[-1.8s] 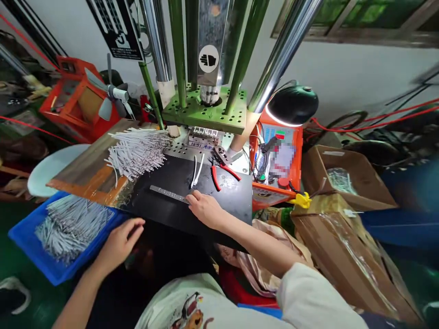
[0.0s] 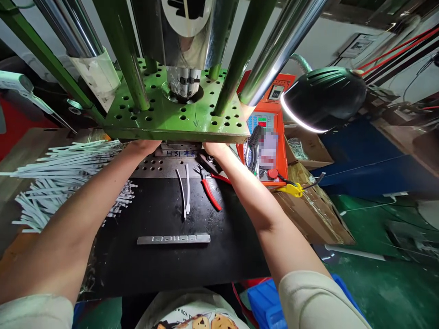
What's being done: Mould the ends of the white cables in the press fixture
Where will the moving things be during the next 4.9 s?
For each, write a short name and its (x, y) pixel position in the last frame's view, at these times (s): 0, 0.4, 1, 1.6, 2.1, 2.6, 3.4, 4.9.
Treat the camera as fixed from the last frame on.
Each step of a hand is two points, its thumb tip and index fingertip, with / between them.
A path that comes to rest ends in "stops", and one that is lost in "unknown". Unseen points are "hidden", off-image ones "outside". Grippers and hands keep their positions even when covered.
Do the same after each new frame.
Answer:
slotted metal fixture bar: hidden (180, 150) (175, 291) (169, 282) (180, 300) (189, 310) (183, 277) (177, 157)
white plastic moulding runner: hidden (180, 146) (177, 294) (170, 274) (179, 310) (187, 328) (299, 273) hidden

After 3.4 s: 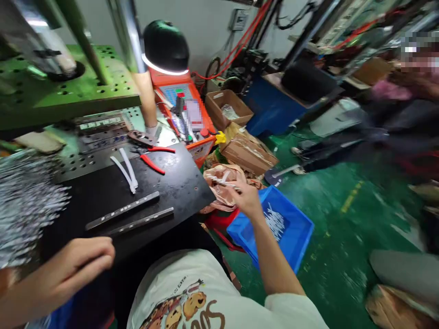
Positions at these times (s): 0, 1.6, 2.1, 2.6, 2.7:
slotted metal fixture bar: (137, 223) (102, 139) (109, 134) (104, 132) (104, 132)
left hand: (108, 255)/(103, 268) (85, 152)/(90, 147) (94, 123)/(96, 115) (89, 187)/(94, 167) (96, 236)/(93, 212)
right hand: (229, 188)/(225, 188) (125, 132)/(126, 134) unknown

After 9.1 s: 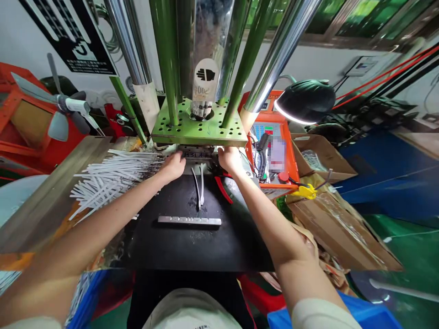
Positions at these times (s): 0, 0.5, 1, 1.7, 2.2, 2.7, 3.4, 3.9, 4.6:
slotted metal fixture bar: (201, 156) (202, 156) (202, 155) (188, 235) (189, 243) (200, 244) (197, 242) (203, 242) (197, 241)
white plastic moulding runner: hidden hidden (202, 153) (197, 223) (195, 242) (192, 257) hidden hidden hidden

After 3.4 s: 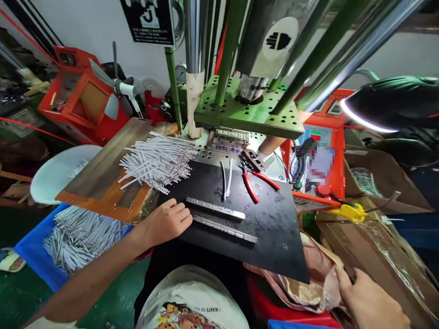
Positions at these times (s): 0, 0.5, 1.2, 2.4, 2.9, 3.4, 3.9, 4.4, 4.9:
slotted metal fixture bar: (215, 208) (215, 208) (215, 208) (215, 208) (215, 208) (215, 208) (215, 208) (215, 206) (209, 217)
slotted metal fixture bar: (221, 228) (226, 230) (221, 226) (237, 139) (237, 143) (237, 143) hidden hidden hidden
left hand: (185, 215)/(182, 222) (199, 243)/(201, 243) (195, 222)/(201, 217) (216, 141)/(223, 135) (165, 232)/(180, 220) (163, 230)/(178, 219) (162, 226)/(181, 218) (156, 228)/(161, 221) (169, 192)/(169, 194)
right hand: (331, 257)/(337, 272) (163, 303)/(169, 238) (247, 241)/(245, 231) (255, 146)/(250, 142) (265, 263)/(259, 241) (274, 261)/(261, 240) (277, 260)/(261, 239) (234, 226)/(229, 217) (221, 221)/(214, 215)

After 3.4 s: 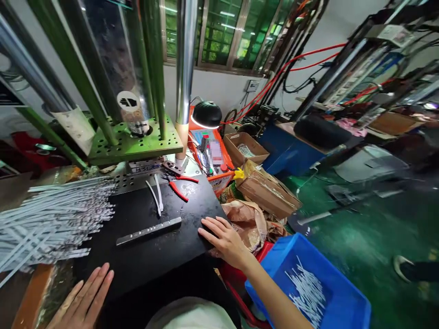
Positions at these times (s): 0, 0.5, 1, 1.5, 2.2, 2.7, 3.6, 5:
slotted metal fixture bar: (149, 231) (149, 231) (149, 230) (149, 244) (139, 255) (131, 258) (141, 253) (144, 253)
short white cable: hidden hidden hidden hidden outside (9, 323) (147, 242) (161, 244)
short white cable: hidden hidden hidden hidden hidden hidden (95, 262) (144, 259)
left hand: (94, 305)/(111, 274) (91, 302)/(115, 270) (75, 313)/(80, 297) (86, 251)/(88, 253) outside (79, 290)/(87, 281) (119, 264)/(123, 261) (67, 253)/(77, 255)
right hand: (213, 239)/(199, 230) (215, 237)/(198, 230) (173, 234)/(166, 230) (161, 239)/(153, 239) (151, 250)/(145, 254) (144, 252)/(135, 260) (150, 244)/(149, 248) (146, 198)/(145, 201)

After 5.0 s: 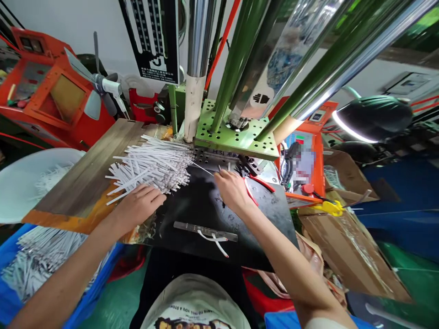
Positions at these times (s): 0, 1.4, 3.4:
red-handled cutting pliers: (255, 185) (258, 189) (267, 193)
short white cable: hidden (153, 247) (184, 236)
left hand: (159, 198)/(163, 202) (174, 214)/(173, 201) (219, 148)/(219, 145)
right hand: (219, 182)/(216, 184) (258, 194)/(257, 190) (250, 156)/(246, 157)

